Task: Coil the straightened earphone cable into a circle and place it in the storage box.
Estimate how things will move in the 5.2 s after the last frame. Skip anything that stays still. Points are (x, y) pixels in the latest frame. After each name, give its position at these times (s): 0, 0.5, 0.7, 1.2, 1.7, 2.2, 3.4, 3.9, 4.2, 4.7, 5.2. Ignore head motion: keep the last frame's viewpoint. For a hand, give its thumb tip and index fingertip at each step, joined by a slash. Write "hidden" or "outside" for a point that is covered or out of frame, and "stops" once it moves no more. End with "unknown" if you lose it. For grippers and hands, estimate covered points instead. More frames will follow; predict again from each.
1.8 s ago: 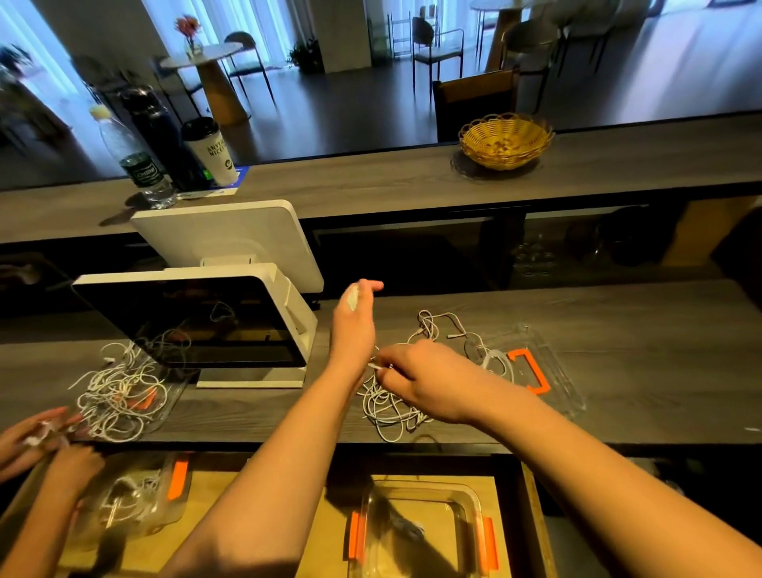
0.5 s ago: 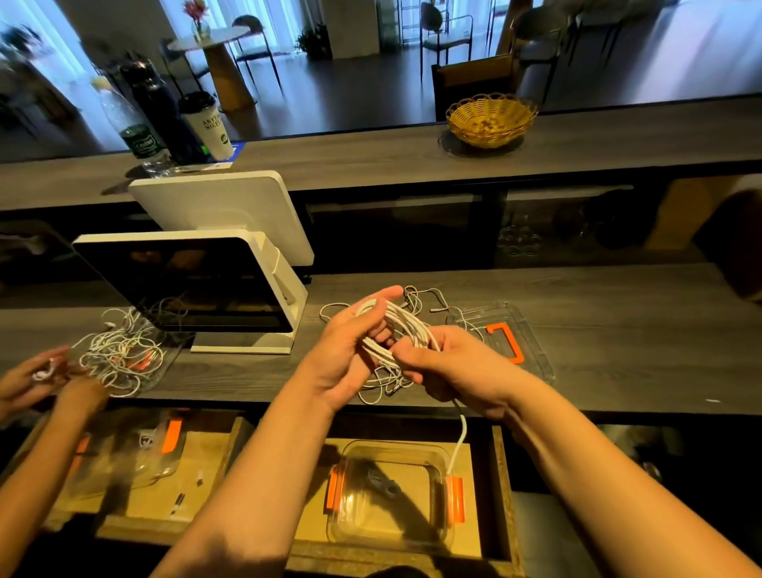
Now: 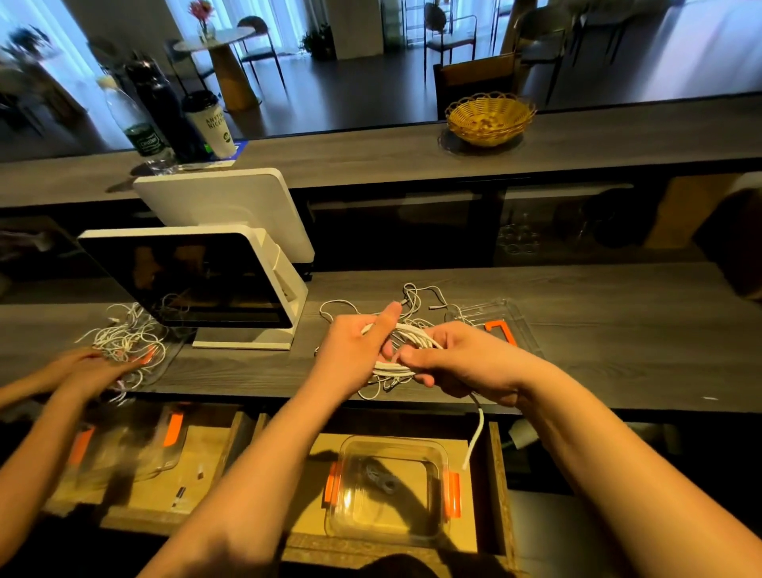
white earphone cable: (399, 348) (388, 328) (388, 329) (389, 354) (363, 345) (381, 346) (404, 357) (395, 349) (397, 352) (413, 347) (407, 367)
left hand: (397, 300)/(393, 350) (361, 283)/(368, 329) (357, 283)/(359, 334) (368, 317)/(356, 358) (342, 313)/(320, 348) (349, 318)/(364, 359) (376, 360)/(381, 349) (356, 350)/(376, 349) (372, 346)/(373, 354) (382, 344)/(378, 371) (358, 362)/(350, 389)
right hand: (400, 352)/(403, 370) (391, 359)/(391, 372) (374, 366)/(380, 373) (373, 323)/(372, 328) (316, 372)/(314, 354) (344, 331)/(345, 332) (396, 335)/(396, 341) (383, 357)/(377, 342) (376, 370)/(367, 369) (396, 364)/(400, 343) (396, 353)/(379, 358)

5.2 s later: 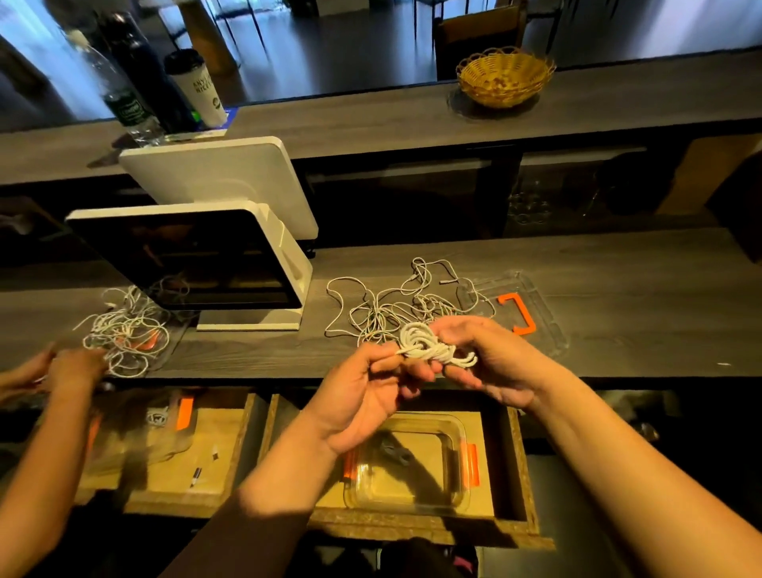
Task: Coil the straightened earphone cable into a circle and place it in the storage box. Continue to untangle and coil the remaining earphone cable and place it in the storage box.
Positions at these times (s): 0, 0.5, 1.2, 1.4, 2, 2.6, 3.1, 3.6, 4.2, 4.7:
white earphone cable: (431, 346) (398, 385) (403, 450) stops
white earphone cable: hidden hidden hidden hidden (399, 286) (389, 262) (413, 297) (425, 304) (406, 335) (424, 330)
left hand: (395, 346)/(393, 376) (388, 382)/(388, 377) (375, 389)/(376, 390) (391, 357)/(391, 348) (395, 299)/(392, 316) (366, 244)/(364, 256) (413, 268)/(403, 314) (402, 273)/(423, 278) (387, 272)/(419, 288) (447, 310)/(450, 347)
right hand: (434, 335)/(415, 341) (405, 389)/(402, 377) (405, 377)/(414, 371) (422, 352)/(415, 326) (409, 266)/(407, 270) (463, 238)/(456, 240) (413, 275)/(410, 280) (455, 287)/(452, 303) (406, 374)/(414, 378) (411, 296)/(437, 287)

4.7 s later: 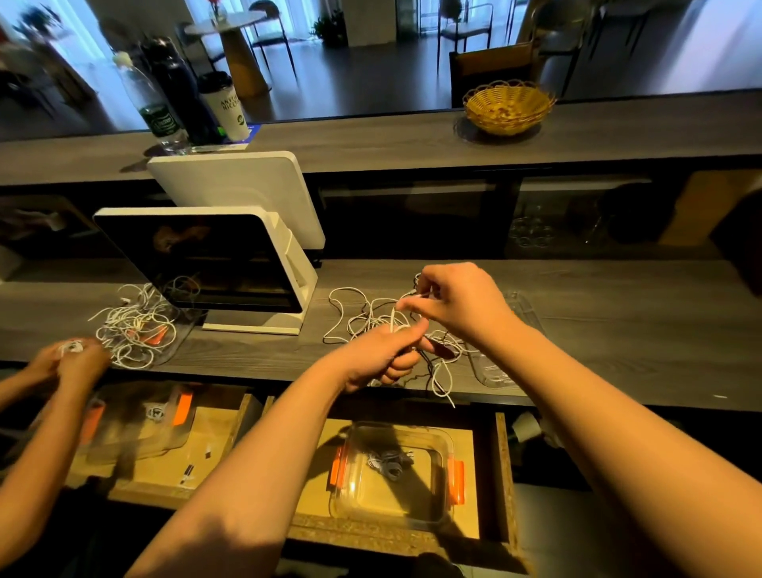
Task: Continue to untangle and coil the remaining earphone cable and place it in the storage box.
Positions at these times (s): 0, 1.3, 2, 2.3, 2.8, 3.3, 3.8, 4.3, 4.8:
white earphone cable: (407, 334) (370, 280) (348, 244) (344, 246) (380, 267) (381, 260) (369, 259) (387, 291) (389, 300)
left hand: (428, 315)/(433, 353) (380, 230)/(392, 273) (324, 215)/(348, 205) (317, 216)/(340, 212) (400, 224)/(415, 269) (392, 235)/(414, 244) (347, 223)/(374, 214) (404, 245)/(400, 297) (407, 304)/(418, 326)
right hand: (396, 300)/(423, 294) (376, 245)/(378, 242) (381, 259)/(389, 272) (384, 272)/(383, 283) (395, 242)/(412, 237) (407, 235)/(415, 242) (398, 277)/(398, 291) (398, 284)/(394, 288) (442, 277)/(429, 272)

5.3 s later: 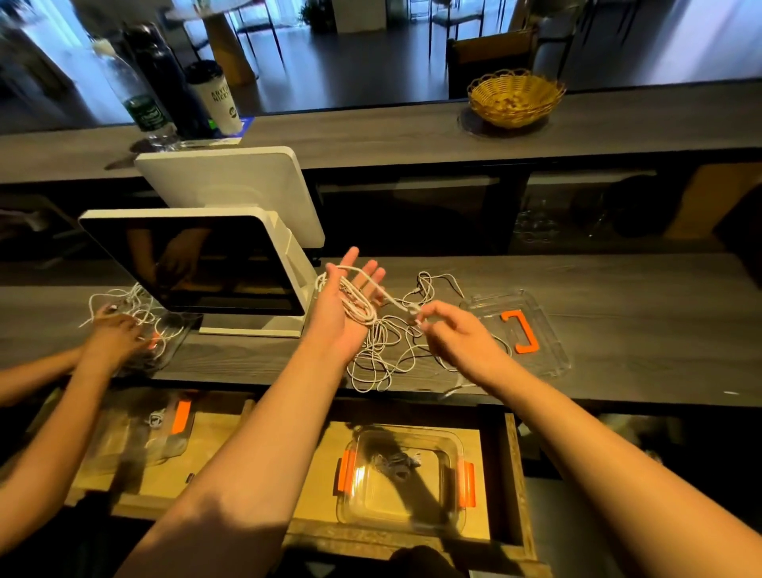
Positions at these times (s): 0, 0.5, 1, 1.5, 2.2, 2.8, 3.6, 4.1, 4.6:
white earphone cable: (356, 300) (373, 301) (416, 325) (378, 317) (438, 330) (444, 348) (465, 367) (464, 371) (432, 349)
left hand: (335, 264)/(362, 251) (386, 279)/(404, 298) (431, 313)/(452, 322) (356, 278)/(379, 269) (464, 331)/(465, 354) (439, 323)/(471, 318) (471, 325)/(480, 350) (455, 322)/(442, 365) (404, 313)/(419, 338)
right hand: (423, 321)/(413, 329) (394, 359)/(400, 369) (436, 296)/(444, 301) (407, 359)/(417, 372) (458, 285)/(469, 306) (436, 356)/(438, 376) (465, 399)/(466, 403) (482, 342)/(476, 350) (435, 379)/(432, 376)

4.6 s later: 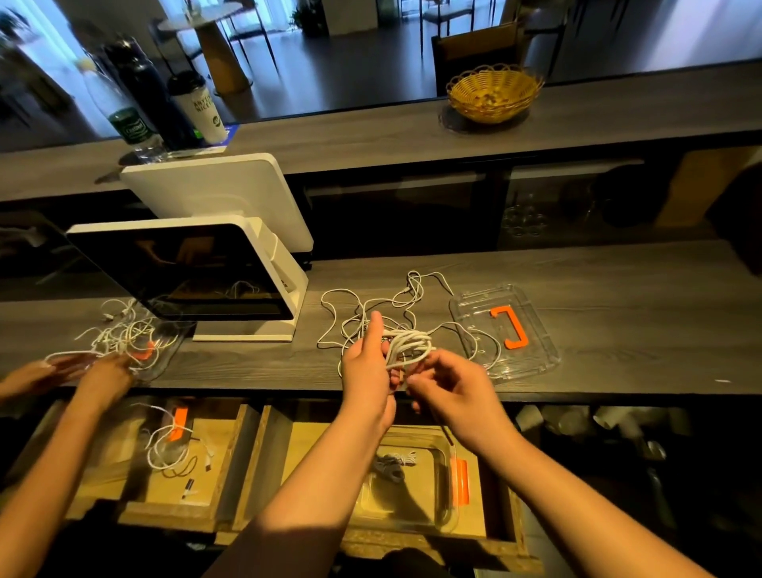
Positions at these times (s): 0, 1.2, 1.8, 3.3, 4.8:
white earphone cable: (407, 349) (438, 371) (434, 346) (424, 367) (426, 354)
left hand: (379, 314)/(396, 338) (440, 380)/(444, 372) (414, 349)/(412, 325) (423, 359)/(417, 338) (416, 340)/(420, 371)
right hand: (410, 379)/(406, 376) (434, 349)/(431, 365) (440, 322)/(430, 332) (432, 361)/(427, 358) (438, 357)/(427, 352)

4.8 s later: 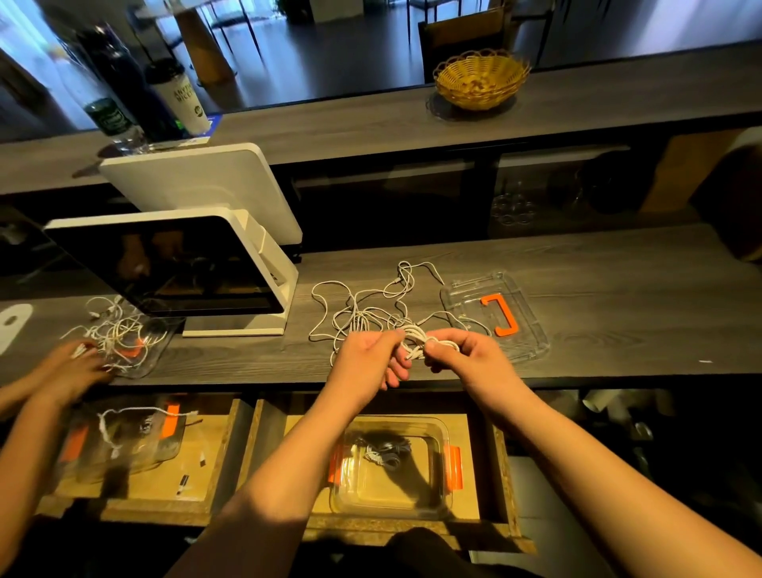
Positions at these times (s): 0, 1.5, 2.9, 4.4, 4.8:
white earphone cable: (416, 342) (433, 352) (399, 382) (377, 442) (377, 442)
white earphone cable: (369, 309) (369, 309) (369, 309) (353, 300) (346, 287)
left hand: (406, 329)/(411, 360) (435, 353)/(426, 384) (385, 379)/(386, 370) (391, 356)/(387, 339) (380, 319)/(384, 326)
right hand: (428, 345)/(417, 340) (445, 344)/(438, 348) (409, 378)/(403, 373) (413, 347)/(416, 330) (418, 321)/(416, 331)

